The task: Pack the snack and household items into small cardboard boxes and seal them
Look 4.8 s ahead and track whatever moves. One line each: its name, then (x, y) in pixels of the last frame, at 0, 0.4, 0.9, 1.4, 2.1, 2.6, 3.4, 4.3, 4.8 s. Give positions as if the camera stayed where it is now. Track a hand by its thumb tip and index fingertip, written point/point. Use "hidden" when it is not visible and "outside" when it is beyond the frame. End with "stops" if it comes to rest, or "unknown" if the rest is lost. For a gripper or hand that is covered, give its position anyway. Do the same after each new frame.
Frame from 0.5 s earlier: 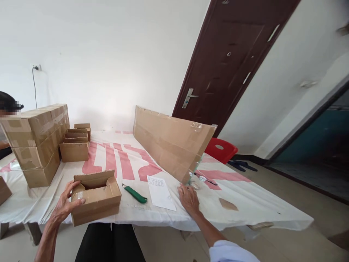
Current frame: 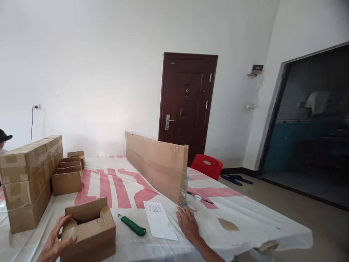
small open cardboard box: (88, 231) (88, 230) (87, 233) (89, 229) (91, 229) (92, 229) (93, 233) (96, 233) (97, 233)
left hand: (73, 230)/(73, 215) (74, 226)/(72, 213) (74, 226)/(72, 212) (75, 226)/(74, 212) (79, 231)/(77, 214) (79, 242)/(77, 213) (76, 252)/(76, 214) (77, 250)/(77, 215) (78, 249)/(77, 216)
right hand: (175, 211)/(172, 210) (179, 210)/(175, 209) (178, 211)/(176, 210) (179, 213)/(176, 207) (121, 207)/(117, 206) (106, 226)/(103, 219) (111, 256)/(110, 251) (109, 222)/(113, 222) (109, 227)/(105, 226)

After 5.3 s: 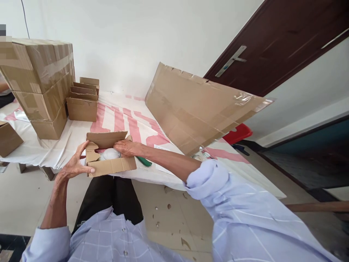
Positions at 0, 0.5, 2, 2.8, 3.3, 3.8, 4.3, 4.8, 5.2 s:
small open cardboard box: (110, 155) (110, 155) (115, 151) (113, 148) stops
pack of wet wipes: (111, 154) (108, 153) (121, 136) (112, 116) (109, 120) (114, 106) (124, 91) (126, 104) (132, 111)
left hand: (96, 169)/(90, 139) (96, 169)/(90, 139) (102, 158)/(92, 130) unknown
right hand: (121, 154)/(118, 154) (117, 157)/(115, 153) (130, 139)/(125, 129) (130, 119)/(121, 113) (122, 117)/(115, 119) (132, 105)/(120, 105) (144, 99)/(131, 90) (136, 109)/(129, 93) (140, 119)/(128, 107)

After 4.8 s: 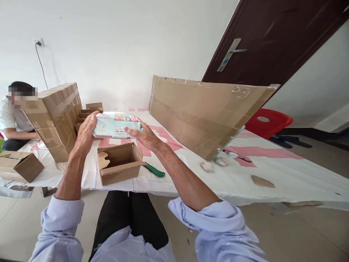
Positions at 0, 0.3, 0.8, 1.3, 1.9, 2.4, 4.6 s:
pack of wet wipes: (117, 125) (122, 130) (127, 131) (120, 124) (109, 116) (92, 130) (92, 141)
left hand: (94, 114)/(101, 113) (105, 125)/(106, 116) (117, 136)/(114, 117) (107, 122)/(108, 117) (100, 115)/(101, 115) (87, 129)/(85, 128) (97, 151)/(97, 150)
right hand: (126, 128)/(123, 114) (131, 135)/(123, 126) (137, 133)/(129, 129) (137, 119)/(128, 120) (122, 113)/(119, 113) (134, 142)/(133, 139) unknown

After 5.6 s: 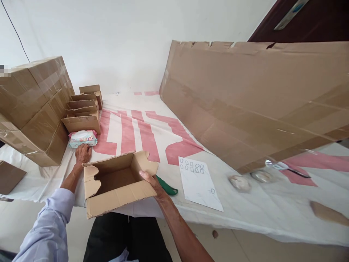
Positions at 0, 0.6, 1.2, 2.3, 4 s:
small open cardboard box: (118, 183) (119, 183) (122, 185) (115, 198) (129, 176)
left hand: (89, 149)/(90, 150) (89, 148)/(90, 148) (92, 137)/(93, 139) (97, 199)/(80, 160) (79, 227)/(73, 188)
right hand: (138, 168)/(135, 159) (139, 169)/(134, 162) (141, 171)/(139, 165) (137, 196)/(140, 174) (159, 180)/(152, 175)

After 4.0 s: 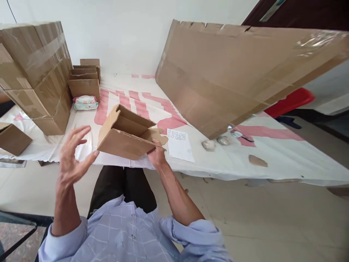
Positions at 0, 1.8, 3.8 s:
small open cardboard box: (128, 135) (113, 141) (79, 96)
left hand: (98, 153)/(90, 129) (96, 156)/(93, 148) (93, 110)/(89, 108)

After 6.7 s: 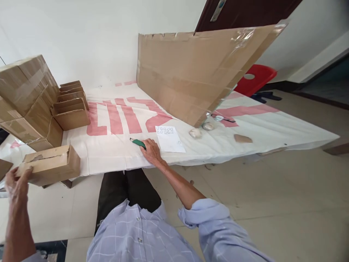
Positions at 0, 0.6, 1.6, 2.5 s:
small taped cardboard box: hidden (90, 151) (110, 159) (110, 162)
right hand: (142, 147)/(140, 143) (141, 146)/(139, 142) (143, 149)/(142, 145) (129, 157)/(128, 145)

